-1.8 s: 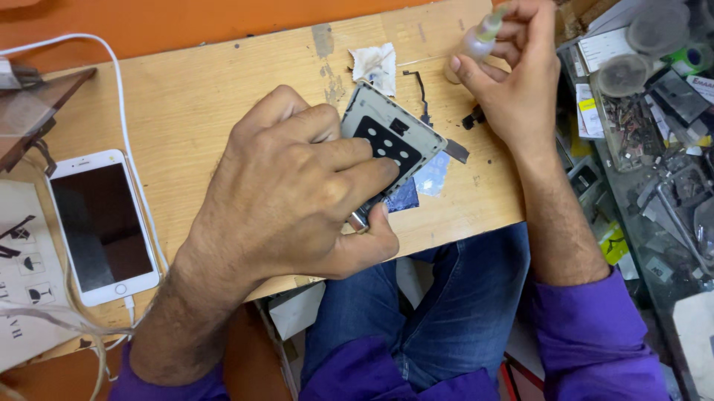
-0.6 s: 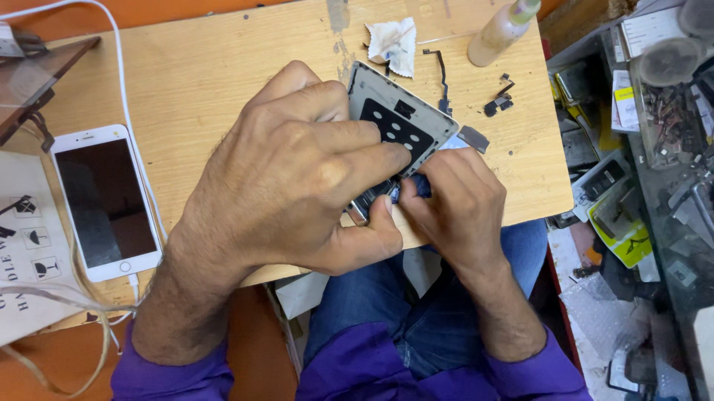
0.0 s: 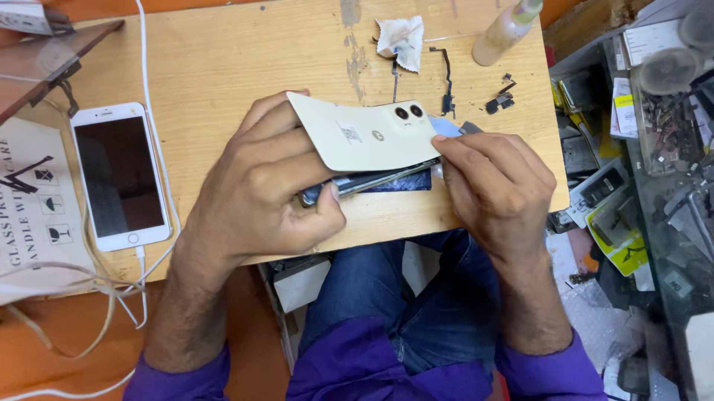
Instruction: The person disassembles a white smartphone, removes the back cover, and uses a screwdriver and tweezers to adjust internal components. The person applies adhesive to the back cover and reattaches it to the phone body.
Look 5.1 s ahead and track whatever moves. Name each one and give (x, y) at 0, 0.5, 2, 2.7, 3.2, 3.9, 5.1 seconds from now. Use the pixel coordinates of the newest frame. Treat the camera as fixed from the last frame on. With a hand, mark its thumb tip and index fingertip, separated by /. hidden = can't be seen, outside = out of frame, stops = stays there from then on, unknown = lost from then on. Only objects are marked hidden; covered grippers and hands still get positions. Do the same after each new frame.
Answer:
white phone back cover: (366, 134) (379, 141) (375, 134) (386, 108) (354, 86) (357, 93) (375, 75)
opened black phone body: (368, 180) (384, 175) (401, 169) (358, 160) (353, 154) (359, 159) (400, 144)
left hand: (328, 190)/(350, 156) (398, 196)/(381, 130) (395, 165)/(387, 143) (394, 111)/(381, 96) (391, 65)/(371, 45) (403, 64)/(385, 51) (400, 19)/(380, 40)
right hand: (446, 156)/(441, 140) (428, 171)/(428, 157) (419, 165)/(435, 125) (417, 167)/(437, 117) (419, 171)/(436, 128) (414, 164)/(436, 111) (414, 164)/(484, 88)

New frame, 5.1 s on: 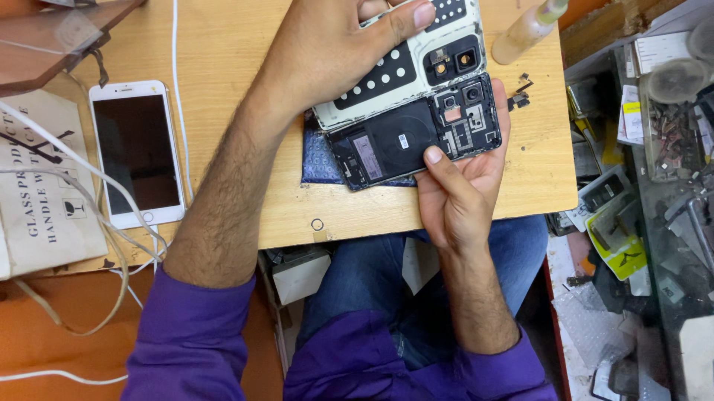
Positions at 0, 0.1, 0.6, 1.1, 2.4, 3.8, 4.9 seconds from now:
white phone back cover: (393, 65) (390, 62) (341, 57) (306, 54) (313, 50) hidden (317, 95)
opened black phone body: (413, 134) (411, 136) (407, 155) (402, 154) (411, 148) (406, 144) (363, 154)
right hand: (427, 152)/(496, 83) (427, 153)/(494, 83) (426, 166)/(474, 86) (421, 166)/(466, 87) (427, 170)/(460, 97) (398, 131)/(357, 90) (420, 234)/(421, 236)

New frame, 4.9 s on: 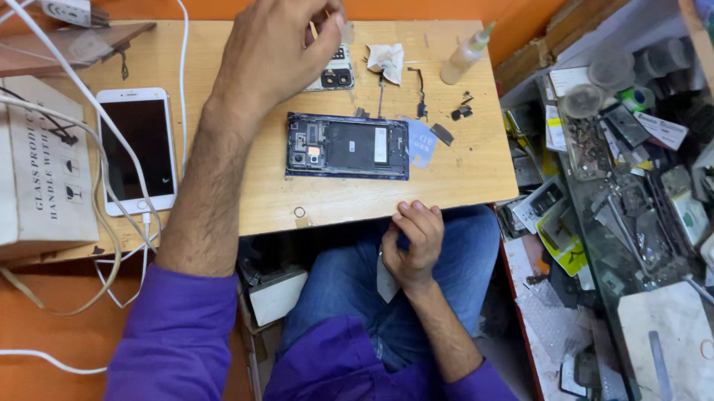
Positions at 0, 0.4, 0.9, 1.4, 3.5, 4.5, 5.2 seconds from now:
opened black phone body: (347, 146) (360, 138) hidden hidden (365, 123) (317, 150) (316, 151)
yellow-green screwdriver: hidden hidden hidden hidden outside (328, 72) (319, 80)
left hand: (338, 27)/(329, 25) (368, 183)/(361, 114) unknown
right hand: (395, 218)/(397, 213) (418, 270)/(414, 263) outside outside outside (311, 102)/(351, 41) (307, 108)/(331, 55)

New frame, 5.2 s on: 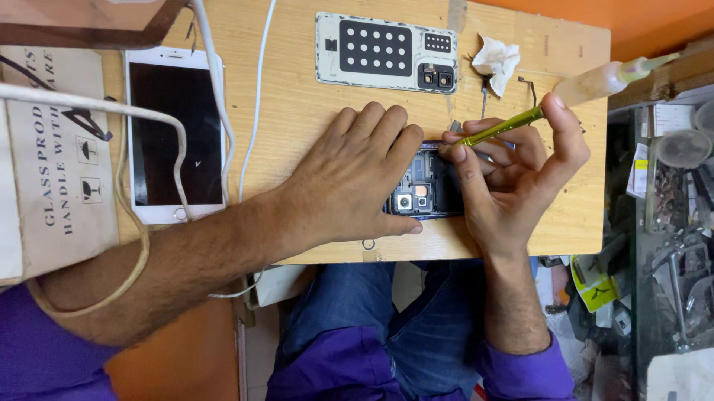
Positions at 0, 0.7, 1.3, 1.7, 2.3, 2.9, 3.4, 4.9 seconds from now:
opened black phone body: (437, 183) (449, 187) (453, 188) (453, 190) (455, 190) (450, 186) (461, 192) (454, 191)
yellow-green screwdriver: (500, 128) (484, 137) (494, 140) (481, 141) (478, 146) (486, 134) (519, 129) (480, 162)
left hand: (409, 234)/(408, 144) (412, 244)/(403, 149) (417, 242)/(407, 144) (417, 244)/(403, 155) (415, 245)/(403, 151) (415, 245)/(401, 145) (443, 188)/(429, 157) (387, 238)/(396, 142)
right hand: (461, 147)/(544, 114) (489, 141)/(526, 113) (494, 136)/(525, 111) (498, 142)/(510, 118) (483, 147)/(495, 117) (477, 143)/(506, 104) (503, 134)/(587, 86) (469, 170)/(517, 139)

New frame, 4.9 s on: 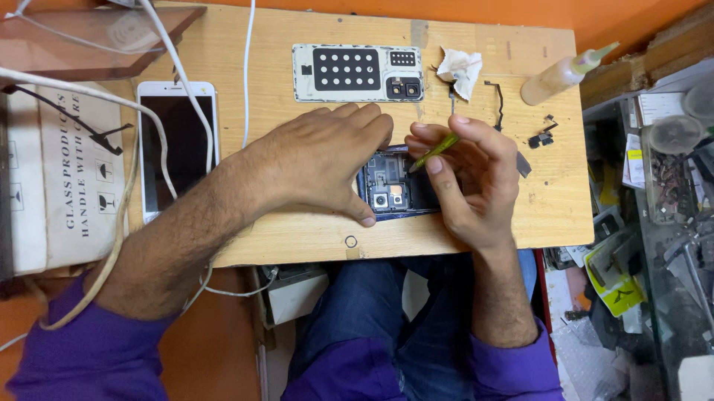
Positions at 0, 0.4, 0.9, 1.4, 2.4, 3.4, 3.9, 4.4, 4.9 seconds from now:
opened black phone body: (422, 182) (424, 175) (425, 169) (429, 170) (430, 173) (429, 166) (426, 166) (429, 167) (432, 168)
yellow-green screwdriver: (436, 150) (446, 141) (445, 139) (448, 136) (492, 132) (455, 163) (441, 176) (456, 169) (450, 166)
left hand: (364, 228)/(367, 142) (365, 214)/(371, 138) (370, 210)/(377, 124) (370, 211)/(371, 125) (410, 183)/(397, 146) (382, 216)/(401, 131) (379, 217)/(392, 134) stops
right hand: (430, 160)/(461, 126) (432, 145)/(459, 112) (443, 134)/(460, 110) (446, 131)/(458, 103) (475, 128)/(545, 100) (441, 169)/(482, 133) (449, 175)/(468, 153) (452, 167)/(470, 143) (444, 170)/(466, 142)

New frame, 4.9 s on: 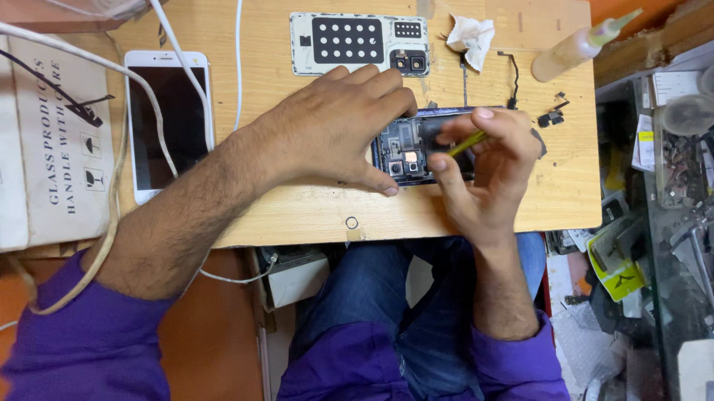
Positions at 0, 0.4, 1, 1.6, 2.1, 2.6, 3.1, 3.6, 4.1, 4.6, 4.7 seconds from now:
yellow-green screwdriver: (463, 145) (465, 150) (508, 130) (461, 143) (449, 155) (435, 171) (438, 163) (427, 167) (423, 168) (426, 162) (430, 161)
left hand: (388, 199)/(399, 112) (386, 196)/(399, 109) (421, 165)/(409, 150) (385, 93)/(387, 66) (383, 194)/(406, 110) stops
right hand: (456, 149)/(481, 118) (451, 161)/(491, 116) (476, 136)/(583, 105) (434, 161)/(493, 118) (432, 170)/(479, 129) (420, 177)/(451, 148) (435, 160)/(453, 121) (445, 153)/(452, 138) (448, 158)/(451, 140) (435, 156)/(448, 130) (432, 164)/(450, 130)

